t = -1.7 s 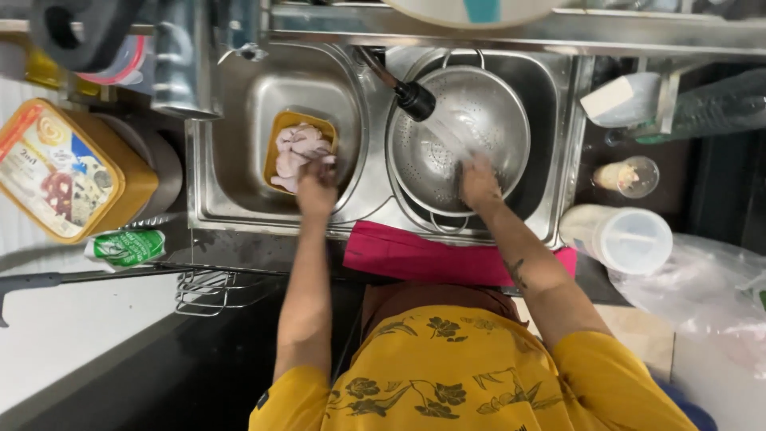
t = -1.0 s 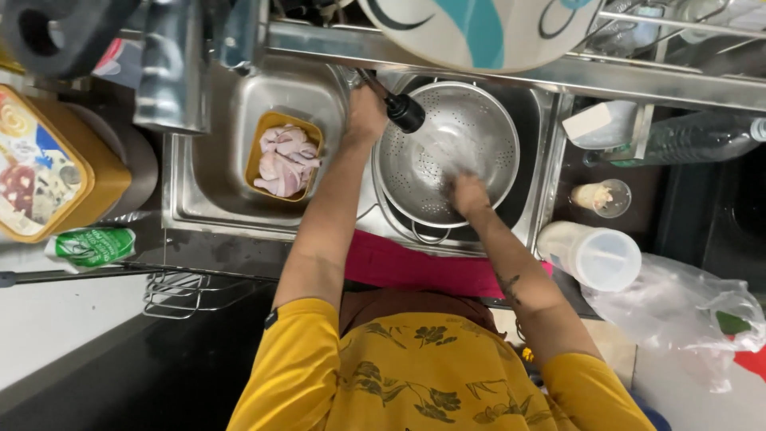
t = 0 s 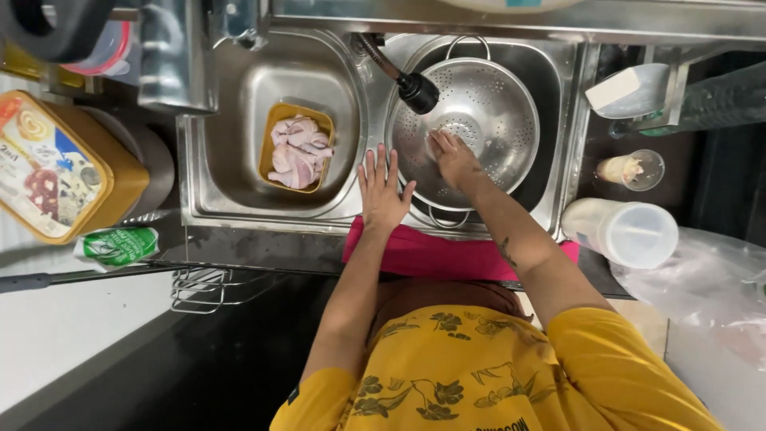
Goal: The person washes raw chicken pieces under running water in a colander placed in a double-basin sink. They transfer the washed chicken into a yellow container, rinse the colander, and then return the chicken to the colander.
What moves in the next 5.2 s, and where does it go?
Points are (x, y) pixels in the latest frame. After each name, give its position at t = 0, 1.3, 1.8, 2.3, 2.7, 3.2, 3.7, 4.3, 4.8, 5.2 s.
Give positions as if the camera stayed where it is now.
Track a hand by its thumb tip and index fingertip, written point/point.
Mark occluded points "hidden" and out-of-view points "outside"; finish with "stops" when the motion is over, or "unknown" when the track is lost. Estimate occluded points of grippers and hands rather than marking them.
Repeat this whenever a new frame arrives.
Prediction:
right hand: (441, 164)/(430, 143) (482, 170)/(486, 151) (459, 176)/(458, 166) (445, 182)/(445, 176) (516, 178)/(510, 162) (660, 181)/(645, 166) (594, 158)/(595, 146) (457, 192)/(454, 193) (477, 188)/(474, 190) (481, 195)/(473, 198)

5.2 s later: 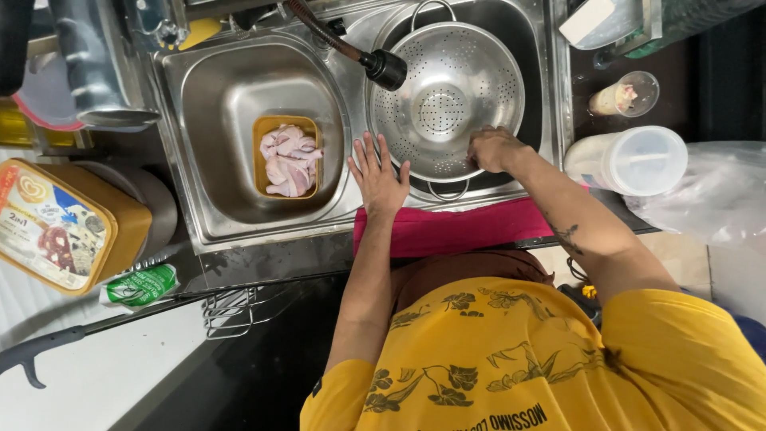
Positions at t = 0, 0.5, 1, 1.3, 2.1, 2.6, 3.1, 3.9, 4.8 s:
steel colander: (445, 101) (445, 101) (445, 101) (445, 101) (443, 105) (485, 111) (535, 120) (517, 125) (390, 155)
raw chicken leg: hidden hidden hidden hidden hidden hidden (284, 159) (245, 165) (361, 175)
left hand: (409, 162)/(382, 136) (409, 161)/(382, 135) (408, 163)/(379, 136) (408, 165)/(378, 139) (307, 174)/(295, 155) (305, 182)/(304, 173) (297, 185)/(269, 157) (245, 175)/(238, 149) (330, 191)/(352, 197)
right hand: (478, 158)/(472, 163) (490, 172)/(487, 168) (667, 95)/(673, 80) (573, 130)/(572, 119) (479, 153)/(486, 162) (534, 168)/(534, 183) (573, 205)/(608, 178) (542, 207)/(536, 205) (443, 206)/(443, 207)

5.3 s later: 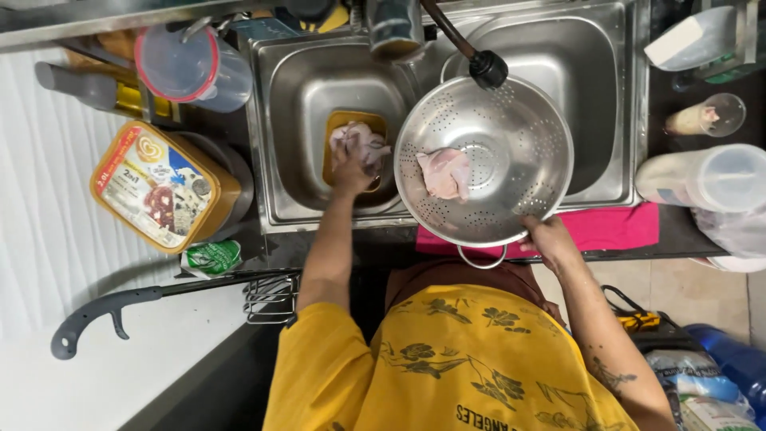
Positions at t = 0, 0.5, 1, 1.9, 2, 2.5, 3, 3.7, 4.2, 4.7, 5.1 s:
raw chicken leg: hidden (353, 148) (379, 121) (452, 148) (453, 147) (456, 146) (454, 143) (454, 145) (453, 145) (453, 142) (459, 146)
raw chicken leg: hidden hidden hidden hidden hidden (363, 150) (351, 132) (492, 185) stops
raw chicken leg: hidden hidden hidden hidden hidden hidden hidden hidden (352, 165) (355, 123) (458, 113)
left hand: (372, 173)/(356, 139) (355, 160)/(352, 150) (363, 140)/(377, 128) (364, 165)/(354, 140) (371, 173)/(353, 143) (376, 162)/(381, 144) (349, 135)/(348, 121) (381, 141)/(387, 117) (365, 185)/(355, 168) (376, 136)/(358, 123) (443, 126)/(437, 96)

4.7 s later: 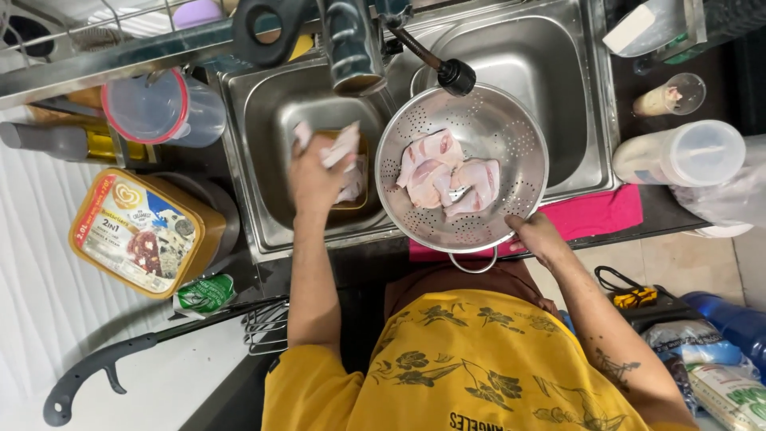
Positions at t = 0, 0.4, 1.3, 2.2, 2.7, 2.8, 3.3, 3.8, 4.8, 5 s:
raw chicken leg: (333, 146) (432, 124) (429, 120) (423, 118) (432, 118) (431, 116) (431, 115) (437, 117) (430, 117) (429, 118)
raw chicken leg: hidden hidden (334, 167) (488, 137) (475, 132) (474, 130) (475, 131) (479, 134) (472, 131) (471, 131)
raw chicken leg: hidden hidden hidden hidden (329, 170) (329, 170) (329, 169) (331, 171) (432, 218) (425, 218)
left hand: (355, 157)/(335, 146) (419, 138)/(409, 110) (333, 169)/(320, 172) (459, 144)/(469, 116) (350, 175)/(333, 160) (358, 186)/(333, 163) (352, 190)/(336, 159) (333, 182)/(330, 184) (437, 229)/(424, 213) (417, 211)/(411, 195)

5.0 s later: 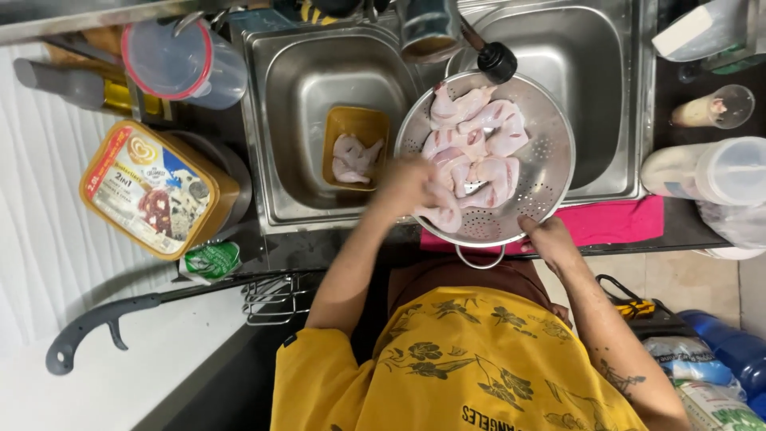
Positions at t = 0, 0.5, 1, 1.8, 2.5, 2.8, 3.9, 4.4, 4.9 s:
raw chicken leg: (442, 210) (437, 204) (437, 205) (428, 187) (439, 208) stops
raw chicken leg: hidden (350, 153) (354, 153) (493, 206) (483, 211) stops
raw chicken leg: hidden hidden hidden (365, 162) (353, 158) (356, 161) (432, 146) (541, 163) (540, 166)
left hand: (437, 201)/(433, 184) (384, 155)/(377, 141) (349, 150)/(351, 144) (482, 229)/(485, 215) (365, 174)/(354, 164) (365, 180)/(347, 160) (405, 150)/(415, 142) (474, 145)/(457, 114) (400, 158)/(392, 158)

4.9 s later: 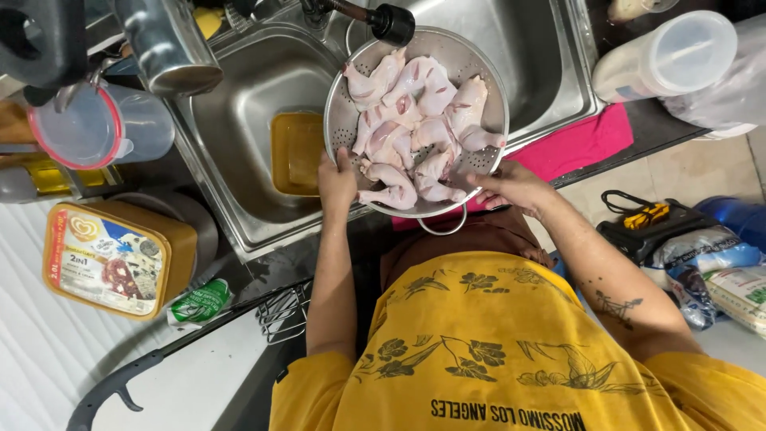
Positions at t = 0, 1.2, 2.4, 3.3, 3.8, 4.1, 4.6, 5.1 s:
steel colander: (416, 122) (411, 127) (425, 123) (502, 102) (513, 103) (497, 112) (414, 131) (317, 152)
open yellow plastic container: (303, 153) (303, 153) (303, 148) (317, 104) (354, 94) (316, 112) (227, 173) (157, 198)
raw chicken leg: (388, 144) (387, 146) (392, 143) (458, 112) (468, 109) (455, 119) (378, 146) (293, 168)
raw chicken leg: (387, 116) (384, 118) (387, 115) (453, 81) (466, 79) (455, 89) (375, 116) (285, 144)
raw chicken leg: (433, 136) (432, 136) (434, 136) (495, 127) (504, 129) (491, 135) (420, 149) (332, 163)
raw chicken leg: (373, 81) (369, 79) (387, 71) (486, 34) (504, 36) (487, 45) (388, 70) (281, 105)
raw chicken leg: (427, 84) (425, 84) (435, 84) (522, 83) (536, 85) (522, 92) (433, 99) (329, 117)
raw chicken leg: (391, 188) (389, 189) (390, 180) (435, 134) (443, 133) (432, 143) (364, 179) (289, 206)
raw chicken leg: (436, 176) (435, 178) (435, 178) (478, 163) (483, 163) (474, 171) (413, 188) (333, 199)
raw chicken leg: (470, 115) (468, 115) (472, 127) (533, 147) (544, 150) (533, 153) (459, 153) (358, 154)
left hand: (341, 148)/(336, 150) (338, 151)/(337, 150) (301, 184)/(277, 184) (309, 152)/(288, 122) (343, 150)/(345, 140) (304, 172)/(295, 157) (232, 234)/(194, 230) (167, 274)/(117, 290)
right hand: (469, 177)/(474, 178) outside (496, 145)/(490, 142) (548, 172)/(540, 170) (559, 178)/(548, 177) (550, 179)/(537, 177) (481, 174)/(475, 174) (379, 168)/(378, 158)

